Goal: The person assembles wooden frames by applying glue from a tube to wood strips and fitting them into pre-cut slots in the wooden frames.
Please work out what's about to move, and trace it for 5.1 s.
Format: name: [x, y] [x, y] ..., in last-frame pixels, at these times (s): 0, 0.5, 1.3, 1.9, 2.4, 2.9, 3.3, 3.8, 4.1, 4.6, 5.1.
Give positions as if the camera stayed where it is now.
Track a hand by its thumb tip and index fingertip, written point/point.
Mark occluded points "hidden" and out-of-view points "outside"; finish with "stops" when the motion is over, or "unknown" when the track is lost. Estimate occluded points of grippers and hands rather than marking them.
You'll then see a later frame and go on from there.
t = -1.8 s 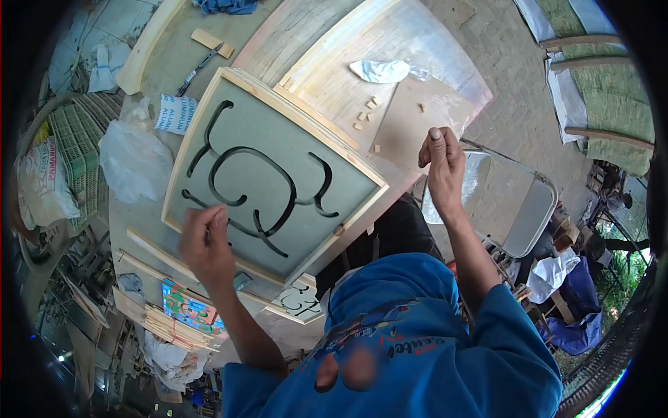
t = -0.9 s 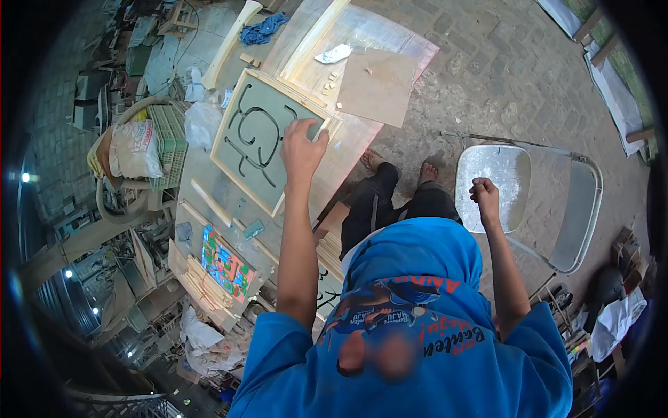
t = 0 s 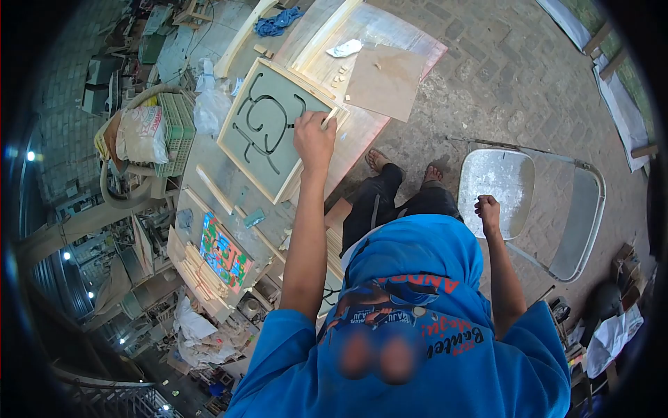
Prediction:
maze panel with colorful front and gray-green back: [224, 252] [224, 252] [224, 252] [224, 252] [224, 252] [225, 251] [199, 255] [199, 274] [199, 232] [190, 173] [194, 152]
left hand: [331, 120]/[326, 117] [332, 155]/[326, 145] [348, 245]/[346, 238] [358, 264]/[357, 260] [282, 278]/[284, 278] [237, 253]/[226, 252] [199, 278]/[191, 276] [191, 355]/[185, 346] [190, 342]/[184, 329] [196, 302]/[189, 288] [182, 307]/[172, 289]
right hand: [481, 198]/[477, 198] [484, 186]/[482, 189] [470, 155]/[474, 161] [448, 160]/[448, 162] [421, 158]/[420, 156] [424, 172]/[429, 167] [410, 167]/[417, 168] [312, 154]/[325, 156] [207, 161]/[229, 176] [259, 160]/[259, 188] outside

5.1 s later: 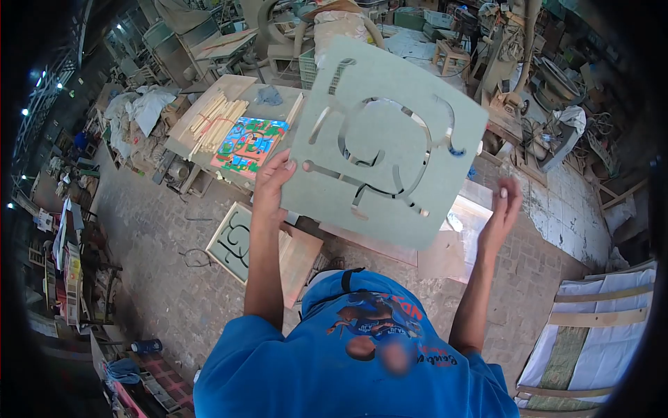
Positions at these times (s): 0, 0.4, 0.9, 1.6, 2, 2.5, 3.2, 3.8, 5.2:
maze panel with colorful front and gray-green back: [384, 141] [395, 176] [389, 193] [388, 174] [387, 173] [386, 174] [387, 175] stops
left hand: [289, 162]/[297, 147] [316, 135]/[326, 128] [328, 175]/[329, 166] [346, 158]/[346, 151] [346, 161]/[345, 154] [347, 161]/[345, 155] [348, 161]/[347, 156] [348, 161]/[348, 156] [298, 222]/[299, 218]
right hand: [510, 192]/[511, 177] [478, 176]/[480, 155] [441, 216]/[442, 208] [423, 184]/[432, 186] [418, 181]/[428, 184] [418, 182]/[428, 185] [419, 180]/[428, 185] [419, 178]/[428, 184] [420, 239]/[421, 242]

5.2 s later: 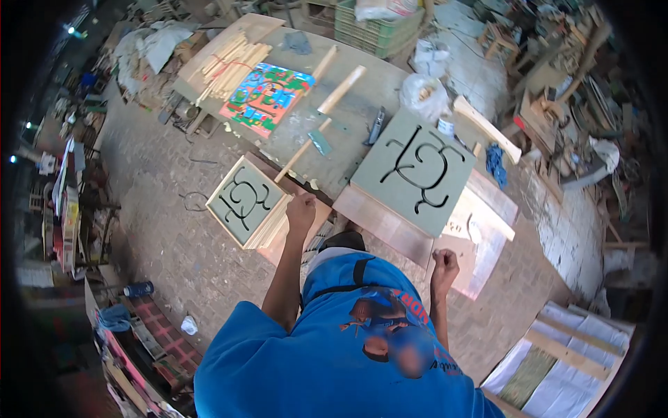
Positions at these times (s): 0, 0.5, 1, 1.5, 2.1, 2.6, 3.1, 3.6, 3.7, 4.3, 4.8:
left hand: [311, 202]/[313, 197] [301, 141]/[301, 140] [339, 115]/[341, 111] [330, 146]/[328, 141] [336, 200]/[335, 193] [340, 207]/[339, 201] [345, 211]/[342, 206] [340, 215]/[338, 210] [338, 216]/[336, 211] [331, 217]/[330, 213] [332, 221]/[330, 216]
right hand: [439, 251]/[439, 254] [438, 225]/[427, 239] [482, 219]/[479, 219] [511, 248]/[510, 246] [515, 240]/[513, 238] [514, 241]/[514, 238] [515, 240]/[513, 235] [512, 243]/[512, 240] [502, 247]/[502, 246] [509, 238]/[507, 236] [510, 246]/[511, 243]

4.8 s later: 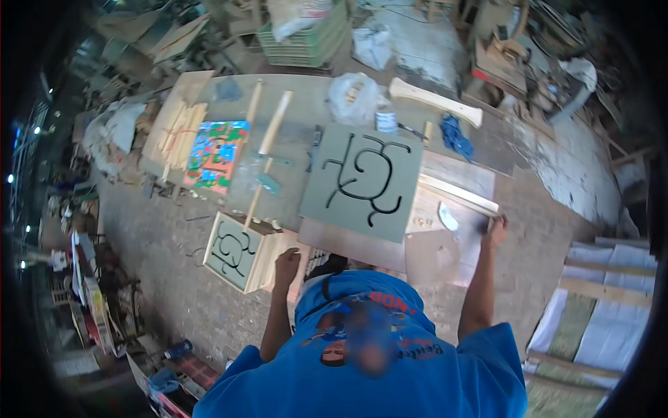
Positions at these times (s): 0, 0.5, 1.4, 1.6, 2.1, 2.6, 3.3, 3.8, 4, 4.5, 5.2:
thin pale wood strip: [458, 198] [462, 202] [384, 217] [367, 212] [303, 191] [303, 161] [372, 144] [379, 145] [375, 144] [370, 148] [370, 155]
white glue tube: [448, 216] [448, 216] [448, 216] [448, 216] [448, 216] [443, 212] [384, 225] [379, 223] [383, 223] [375, 226] [366, 226]
left hand: [298, 255]/[297, 250] [293, 248]/[293, 241] [288, 201]/[292, 188] [275, 203]/[279, 188] [315, 202]/[321, 192] [289, 175]/[301, 157] [354, 162]/[368, 139] [359, 165]/[371, 142] [353, 165]/[366, 143] [346, 166]/[360, 146] [346, 176]/[360, 155]
right hand: [497, 217]/[499, 213] [505, 227]/[508, 223] [477, 240]/[483, 229] [458, 230]/[461, 218] [385, 233]/[380, 226] [444, 222]/[450, 215] [372, 230]/[370, 227] [370, 223]/[363, 227] [371, 222]/[363, 217] [358, 223]/[353, 227] [348, 222]/[345, 229]

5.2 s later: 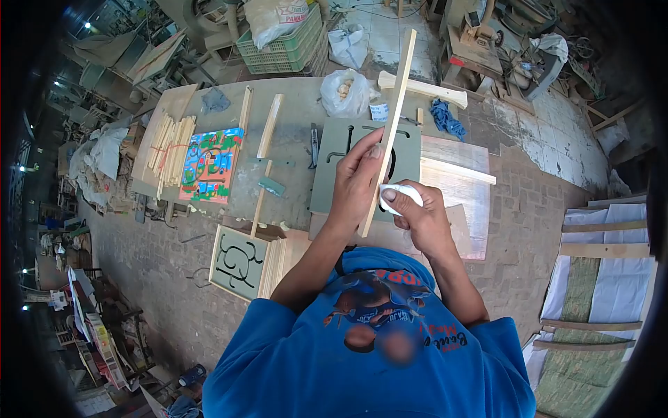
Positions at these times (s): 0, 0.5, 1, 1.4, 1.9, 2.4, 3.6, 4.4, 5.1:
thin pale wood strip: [390, 132] [383, 130] [376, 127] [365, 129] [373, 126] [366, 130] [392, 153] [309, 176] [328, 179]
white glue tube: [400, 196] [394, 210] [387, 224] [406, 217] [388, 219] [400, 220] [474, 141] [465, 206] [444, 201]
left hand: [378, 148]/[385, 131] [372, 143]/[380, 126] [366, 137]/[371, 120] [358, 140]/[364, 122] [363, 140]/[368, 122] [358, 145]/[363, 126] [366, 179]/[380, 161] [313, 185]/[312, 177] [347, 182]/[350, 174]
right hand: [387, 191]/[381, 201] [380, 205]/[376, 215] [372, 224]/[369, 227] [393, 217]/[391, 224] [373, 221]/[372, 225] [388, 222]/[384, 226] [476, 135]/[463, 130] [469, 214]/[470, 204] [382, 181]/[373, 174]

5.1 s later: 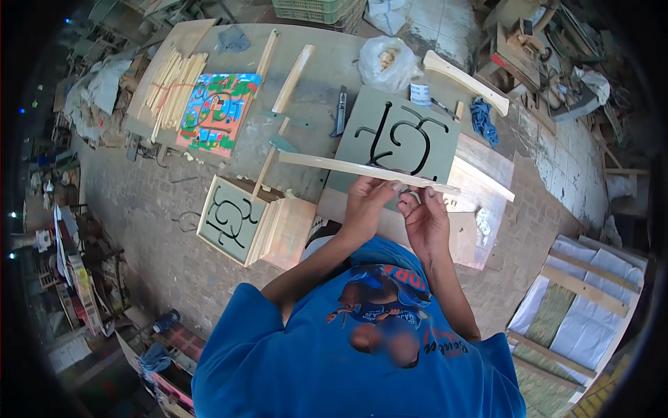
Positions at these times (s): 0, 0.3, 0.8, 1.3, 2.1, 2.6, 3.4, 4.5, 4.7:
thin pale wood strip: [369, 171] [387, 174] [443, 166] [374, 197] [361, 203] stops
left hand: [393, 181]/[396, 172] [360, 175]/[366, 168] [400, 223]/[404, 212] [365, 236]/[364, 228] [371, 231]/[368, 218] unknown
right hand: [430, 191]/[420, 179] [442, 185]/[434, 178] [440, 171]/[439, 163] [394, 207]/[390, 199] [383, 210]/[382, 206] stops

